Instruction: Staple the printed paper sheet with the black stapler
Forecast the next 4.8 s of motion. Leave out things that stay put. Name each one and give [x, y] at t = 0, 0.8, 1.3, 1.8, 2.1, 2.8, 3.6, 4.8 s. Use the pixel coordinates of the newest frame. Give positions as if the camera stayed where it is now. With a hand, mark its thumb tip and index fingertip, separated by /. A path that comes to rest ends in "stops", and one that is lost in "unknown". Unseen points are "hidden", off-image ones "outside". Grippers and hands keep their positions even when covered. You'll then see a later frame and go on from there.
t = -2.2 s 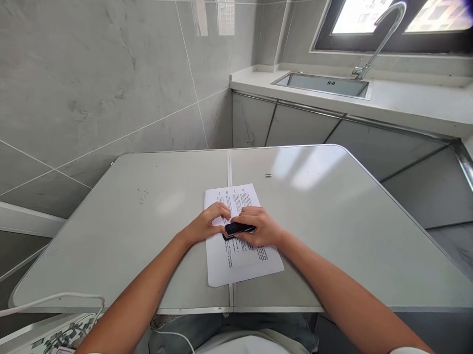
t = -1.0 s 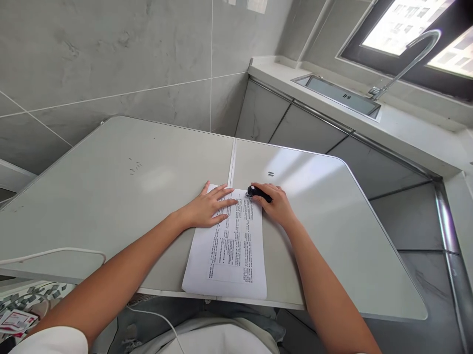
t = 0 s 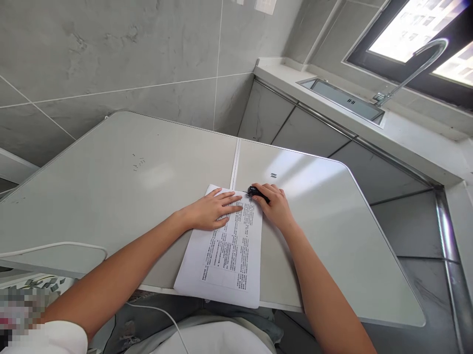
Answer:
black stapler with orange button: [258, 194] [251, 195] [272, 189] [222, 214] [251, 221] [194, 209] stops
printed paper sheet: [223, 246] [223, 246] [223, 246] [222, 238] [250, 242] [264, 240] [231, 246] [189, 229]
left hand: [227, 218]/[245, 210] [227, 218]/[244, 211] [224, 214]/[241, 206] [200, 174]/[206, 177] [201, 176]/[206, 179] [200, 175]/[205, 178] [199, 174]/[204, 176] [199, 177]/[200, 178]
right hand: [256, 194]/[251, 187] [253, 196]/[246, 193] [272, 192]/[274, 191] [225, 218]/[231, 217] [254, 223]/[257, 223] [262, 187]/[267, 176] [217, 185]/[221, 168] [214, 195]/[214, 187]

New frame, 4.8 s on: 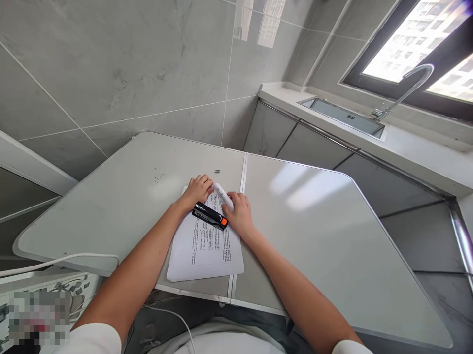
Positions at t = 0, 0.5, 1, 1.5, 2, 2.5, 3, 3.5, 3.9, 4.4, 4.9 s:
black stapler with orange button: [210, 215] [210, 215] [210, 215] [242, 218] [245, 211] [244, 211] [246, 205] [245, 202] [245, 216] [238, 216] [238, 215]
printed paper sheet: [206, 234] [212, 232] [239, 236] stops
left hand: [213, 188]/[213, 188] [203, 175]/[207, 176] [221, 198]/[225, 201] [222, 204]/[225, 205] [227, 212]/[227, 208] [229, 221]/[227, 212] [225, 190]/[234, 186] [223, 189]/[231, 189] [225, 186]/[227, 182] [233, 204]/[234, 196] [235, 205]/[233, 198]
right hand: [227, 204]/[227, 197] [237, 210]/[238, 197] [261, 215]/[255, 212] [245, 226]/[243, 216] [250, 218]/[255, 207] [251, 218]/[258, 214] [252, 215]/[245, 210] [251, 214]/[242, 207] [245, 221]/[245, 213] [235, 224]/[231, 204] [239, 221]/[232, 204]

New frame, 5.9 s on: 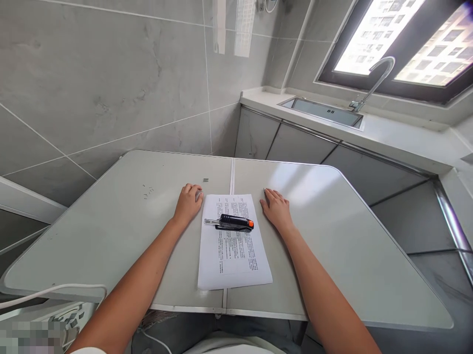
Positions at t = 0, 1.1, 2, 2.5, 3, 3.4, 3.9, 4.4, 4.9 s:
left hand: [201, 194]/[203, 191] [199, 191]/[199, 190] [214, 202]/[211, 199] [215, 205]/[213, 201] [216, 207]/[214, 203] [216, 208]/[214, 204] [220, 218]/[221, 218] [218, 220]/[222, 218] [224, 228]/[221, 218]

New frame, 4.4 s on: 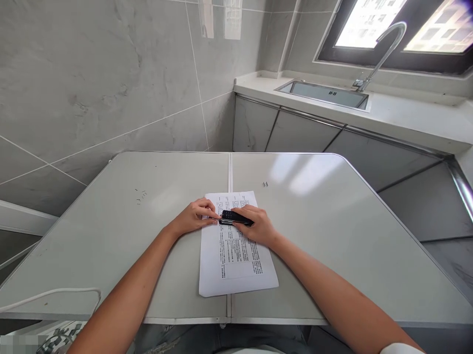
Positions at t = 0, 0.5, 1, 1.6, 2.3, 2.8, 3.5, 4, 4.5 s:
black stapler with orange button: [236, 218] [237, 227] [239, 229] [267, 195] [266, 201] [257, 201] [252, 203] stops
printed paper sheet: [236, 244] [236, 244] [236, 244] [229, 249] [227, 251] [227, 264] stops
left hand: [217, 223]/[221, 220] [223, 231]/[220, 220] [226, 233]/[224, 220] [220, 214]/[225, 206] [217, 217]/[220, 209] [223, 224]/[226, 216] stops
right hand: [235, 221]/[231, 213] [239, 229]/[231, 224] [234, 233]/[231, 225] [261, 198]/[262, 191] [260, 203]/[259, 197] [256, 203]/[248, 195] [253, 205]/[242, 198] stops

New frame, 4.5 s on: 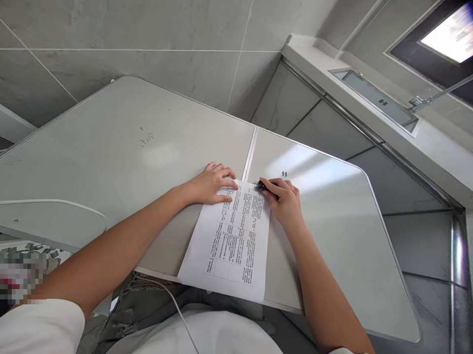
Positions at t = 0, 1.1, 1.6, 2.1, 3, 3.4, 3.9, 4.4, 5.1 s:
black stapler with orange button: [266, 187] [229, 207] [270, 225] [190, 200] stops
printed paper sheet: [230, 240] [230, 240] [271, 248] [272, 249] [234, 244] [191, 222] stops
small strip of staples: [285, 174] [285, 174] [285, 174] [283, 173] hidden hidden [206, 141] stops
left hand: [232, 200]/[237, 192] [222, 162]/[228, 165] [219, 158]/[222, 164] [218, 160]/[222, 166] [217, 156]/[220, 161] [180, 133]/[170, 144] [197, 146]/[196, 155] [214, 171]/[215, 169] [220, 179]/[227, 172]
right hand: [267, 190]/[257, 180] [238, 214]/[237, 208] [271, 230]/[271, 225] [271, 191]/[277, 176] [226, 181]/[233, 161] [200, 160]/[211, 147] [233, 163]/[231, 169] [262, 182]/[269, 192] [236, 194]/[229, 183]

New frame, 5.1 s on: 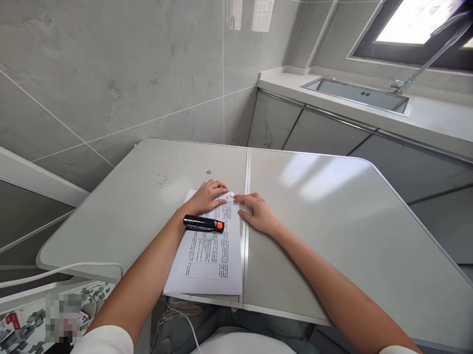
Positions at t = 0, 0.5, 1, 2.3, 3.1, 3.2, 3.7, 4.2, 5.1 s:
black stapler with orange button: [204, 224] [204, 224] [204, 224] [204, 224] [284, 187] [284, 188] [284, 195] [284, 188] [252, 207]
printed paper sheet: [207, 244] [208, 243] [208, 243] [244, 242] [245, 244] [245, 244] [245, 244] [240, 244] [246, 222]
left hand: [227, 201]/[231, 193] [228, 201]/[230, 192] [225, 197]/[227, 194] [229, 204]/[233, 205] [245, 210]/[249, 199] [245, 211]/[249, 199] [244, 213]/[249, 204] [245, 214]/[254, 206] [238, 203]/[245, 197]
right hand: [243, 211]/[235, 203] [241, 213]/[232, 207] [236, 213]/[233, 203] [263, 211]/[267, 214] [290, 192]/[287, 183] [290, 193]/[287, 185] [287, 199]/[284, 191] [289, 189]/[283, 181] [255, 208]/[248, 199]

